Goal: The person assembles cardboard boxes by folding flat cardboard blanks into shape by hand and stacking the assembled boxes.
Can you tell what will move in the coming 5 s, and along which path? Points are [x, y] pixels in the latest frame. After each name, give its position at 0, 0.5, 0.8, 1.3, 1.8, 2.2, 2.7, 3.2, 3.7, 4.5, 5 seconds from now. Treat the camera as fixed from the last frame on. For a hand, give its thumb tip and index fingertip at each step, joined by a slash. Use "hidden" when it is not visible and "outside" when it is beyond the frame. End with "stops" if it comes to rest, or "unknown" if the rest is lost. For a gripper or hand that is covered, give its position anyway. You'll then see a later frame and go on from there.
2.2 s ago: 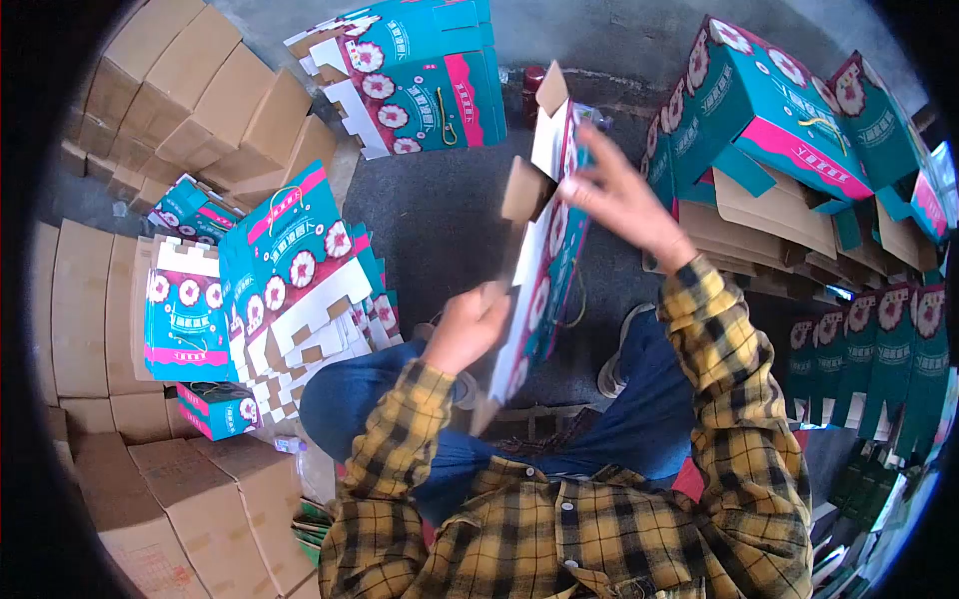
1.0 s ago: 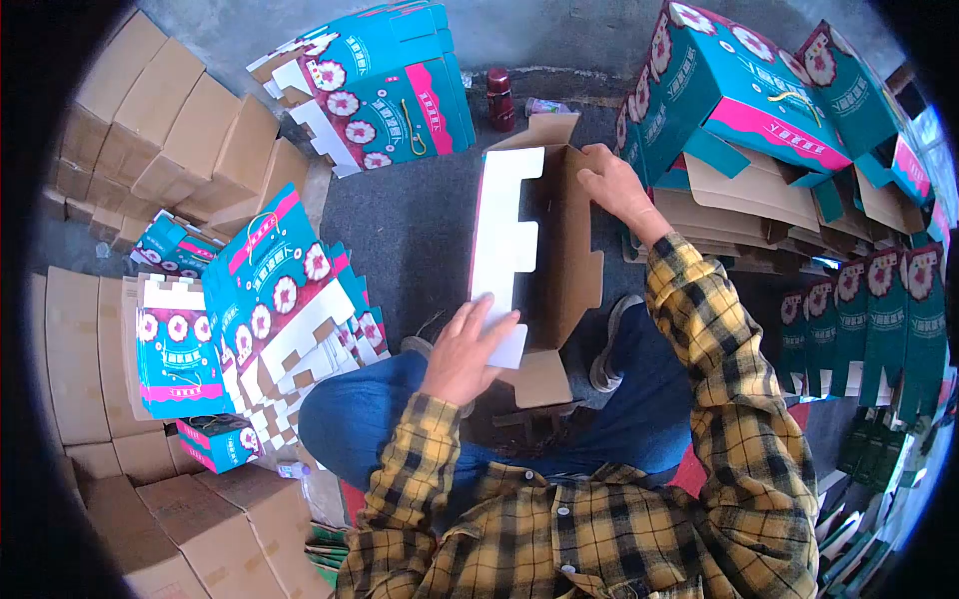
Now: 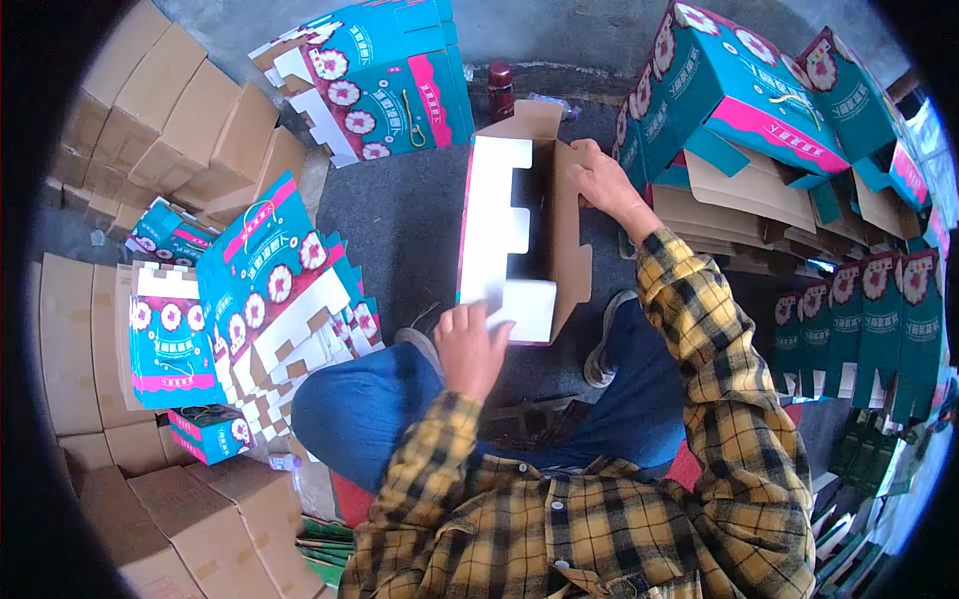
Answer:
teal and pink gift box: [521, 240] [515, 236] [486, 244] [489, 258] [500, 260] [491, 259] [487, 261] [508, 271] [495, 277] [506, 286] [502, 288]
left hand: [512, 324]/[487, 302] [567, 326]/[545, 304] [502, 340]/[494, 330] [483, 329]/[437, 307] [514, 342]/[490, 303] [512, 339]/[486, 301] [514, 332]/[488, 292] [551, 356]/[555, 333] [498, 346]/[494, 335] [522, 350]/[496, 318] [382, 322]/[407, 314]
right hand: [571, 164]/[575, 144] [557, 165]/[569, 145] [533, 167]/[548, 177] [521, 219]/[551, 193] [594, 135]/[604, 150] [538, 205]/[554, 165] [532, 220]/[530, 174] [550, 153]/[550, 174] [560, 201]/[567, 206] [569, 304]/[549, 269] [580, 167]/[587, 183]

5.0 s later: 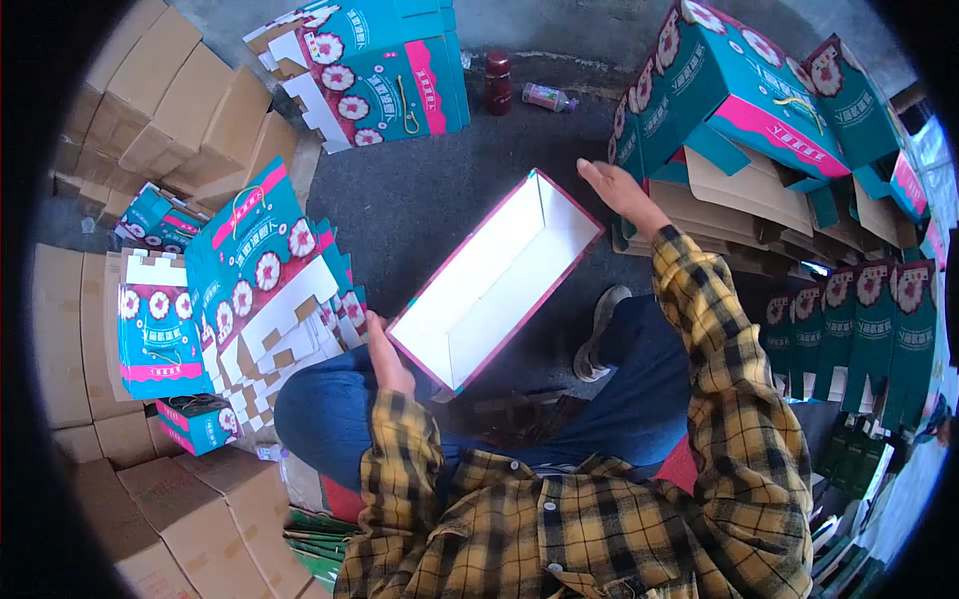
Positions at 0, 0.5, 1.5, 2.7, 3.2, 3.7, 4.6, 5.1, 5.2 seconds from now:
teal and pink gift box: [494, 280] [490, 252] [498, 279] [501, 285] [502, 287] [501, 290] [491, 283] [549, 96] [650, 41]
left hand: [372, 312]/[397, 304] [410, 336]/[415, 307] [393, 308]/[404, 302] [408, 317]/[406, 309] [439, 327]/[427, 314] [444, 336]/[425, 321] [447, 317]/[444, 313] [498, 215]/[473, 199] [632, 136]/[603, 108]
right hand: [579, 159]/[585, 175] [587, 158]/[573, 187] [572, 225]/[574, 222] [560, 253]/[549, 205] [558, 254]/[551, 205] [561, 281]/[557, 257] [551, 246]/[575, 237] [756, 147]/[783, 101] [847, 154]/[857, 125]

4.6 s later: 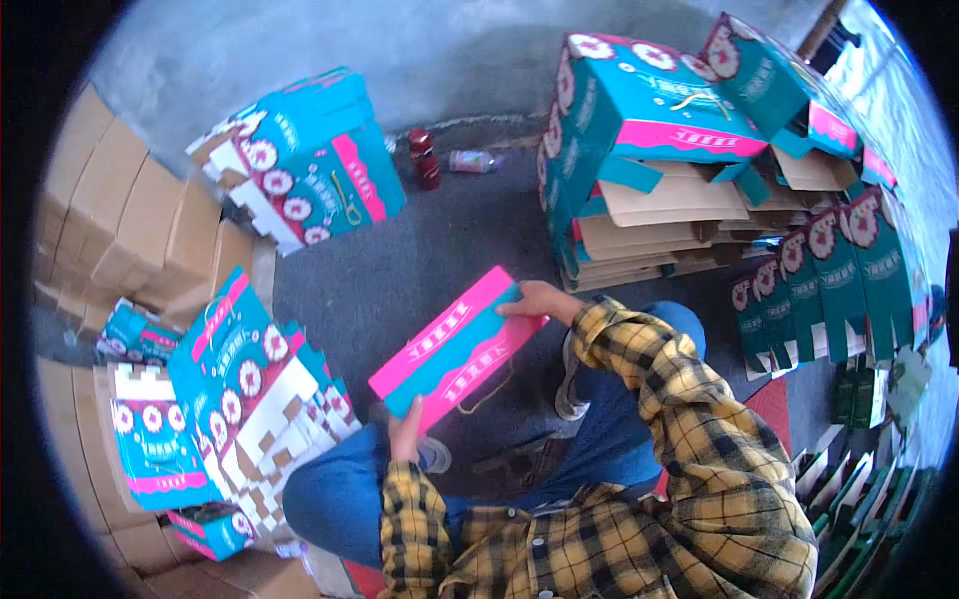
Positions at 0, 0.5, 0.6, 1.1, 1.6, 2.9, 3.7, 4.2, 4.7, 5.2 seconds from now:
teal and pink gift box: [457, 352] [464, 169] [545, 89] [668, 77] [677, 102] [677, 102] [711, 128] [720, 146] [745, 151] [784, 104]
stack of assembled teal boxes: [637, 172] [637, 172] [637, 172] [637, 172] [637, 172] [637, 172] [620, 192] [632, 191] [666, 193] [695, 179]
left hand: [420, 393]/[417, 390] [433, 299]/[409, 290] [527, 201]/[496, 183] [673, 112]/[619, 57] [603, 232]/[614, 170] [453, 408]/[448, 373] [447, 402]/[446, 363] [451, 405]/[448, 368] [459, 392]/[460, 360] [457, 391]/[454, 356]
right hand: [498, 308]/[520, 292] [642, 172]/[663, 115] [742, 136]/[750, 102] [781, 121]/[782, 123] [749, 226]/[757, 217] [524, 262]/[526, 251] [565, 241]/[557, 229] [575, 243]/[571, 229] [600, 234]/[600, 222] [634, 223]/[635, 221]

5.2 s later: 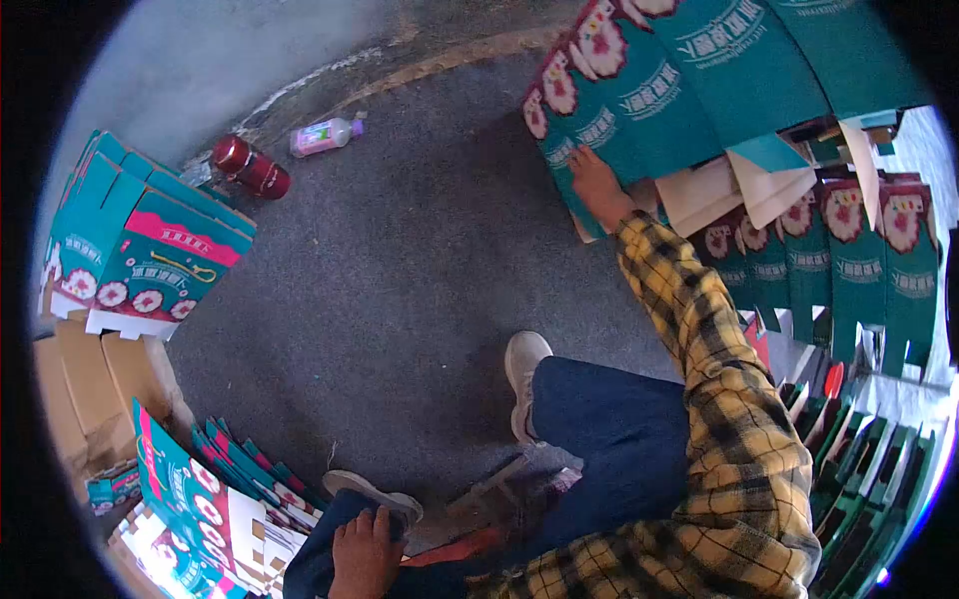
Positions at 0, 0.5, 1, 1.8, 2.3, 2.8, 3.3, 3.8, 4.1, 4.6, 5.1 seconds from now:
teal and pink gift box: [854, 52] outside stops
teal and pink gift box: [198, 509] [198, 509] [198, 509] [185, 548] [300, 577] outside [299, 534] [330, 505] [345, 511] [333, 488] [344, 494]
stack of assembled teal boxes: [674, 112] [647, 108] stops
left hand: [401, 545]/[378, 505] [406, 556]/[384, 524] outside [208, 568]/[201, 558] outside [338, 589]/[292, 557] outside/[323, 575] [310, 565]/[277, 532] [345, 562]/[269, 550] [326, 598]/[293, 590] [402, 596]/[366, 586]
right hand: [581, 181]/[581, 176] [565, 212]/[557, 198] [423, 597]/[370, 578] [427, 544]/[390, 528] outside outside outside/[269, 563] [337, 535]/[319, 496] [325, 524]/[317, 486] [336, 423]/[337, 386] [320, 405]/[320, 362]

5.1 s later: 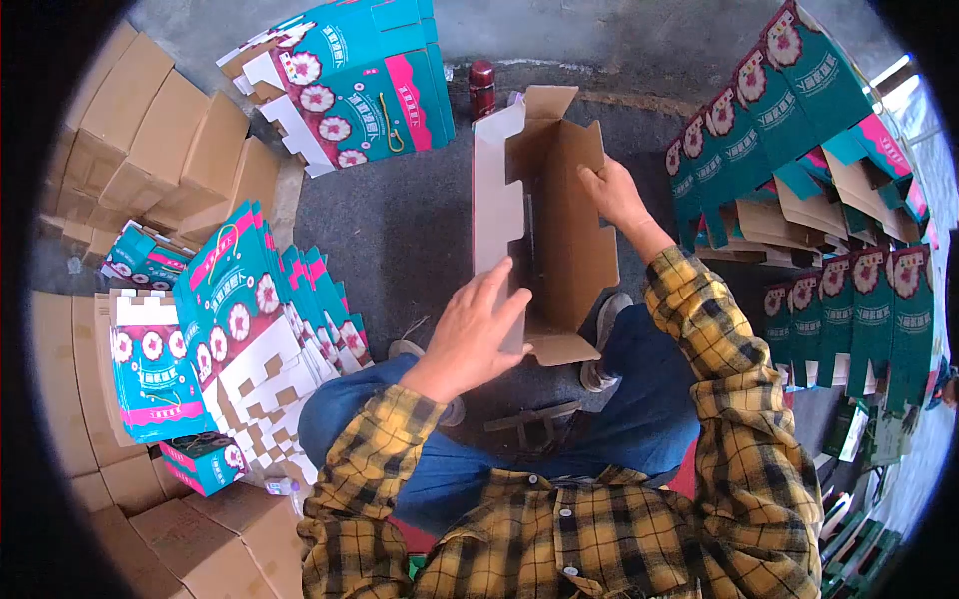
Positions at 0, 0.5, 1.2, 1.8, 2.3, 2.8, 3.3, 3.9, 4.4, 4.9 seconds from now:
teal and pink gift box: [539, 232] [546, 238] [556, 238] [555, 234] [534, 235] [493, 237] [497, 237] [492, 237] [520, 300] [487, 199]
left hand: [520, 342]/[525, 287] [533, 348]/[538, 290] [552, 356]/[543, 310] [560, 323]/[557, 279] [563, 332]/[561, 310] [464, 320]/[463, 309] [491, 314]/[468, 268] [468, 296]/[444, 259] [395, 299]/[415, 310] [366, 291]/[385, 269]
right hand: [581, 162]/[580, 155] [591, 156]/[591, 125] [600, 158]/[618, 117] [601, 163]/[610, 129] [604, 149]/[619, 130] [593, 172]/[570, 206] [558, 248]/[534, 215] [558, 243]/[546, 212] [605, 183]/[601, 212] [628, 172]/[612, 172]

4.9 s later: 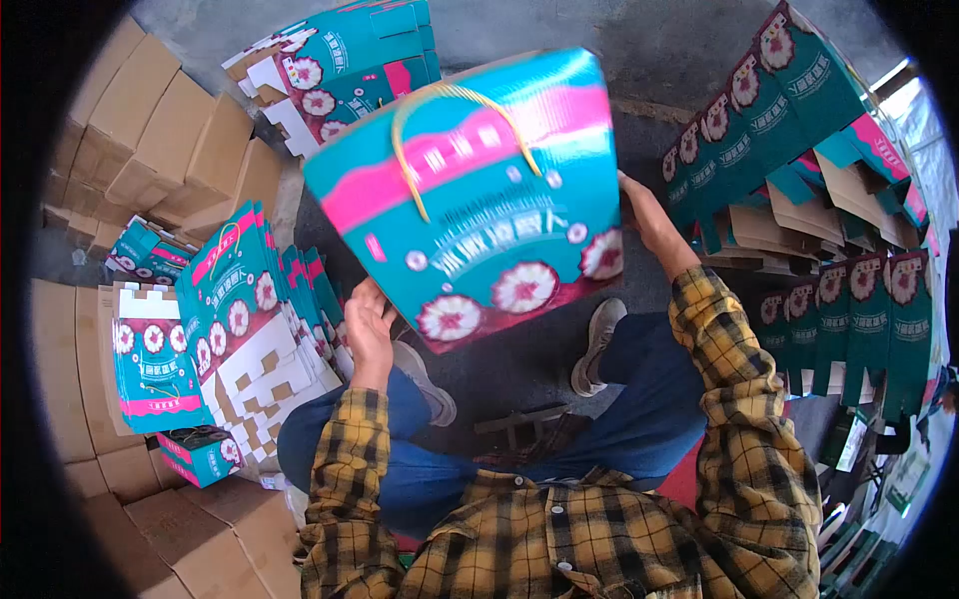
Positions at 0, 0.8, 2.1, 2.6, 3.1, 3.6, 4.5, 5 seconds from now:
teal and pink gift box: [472, 202] [512, 266] [508, 276] [520, 287] [504, 278] [512, 278] [599, 207] [615, 192]
left hand: [356, 289]/[376, 268] [412, 286]/[416, 286] [431, 298]/[424, 298] [444, 325]/[420, 318] [439, 311]/[429, 309] [451, 307]/[432, 306] [554, 271]/[535, 247] [571, 210]/[558, 222]
right hand: [612, 176]/[598, 176] [578, 223]/[583, 215] [568, 256]/[560, 208] [578, 235]/[603, 213] [579, 286]/[575, 252] [570, 260]/[598, 234] [659, 263]/[674, 245] [662, 245]/[676, 232]

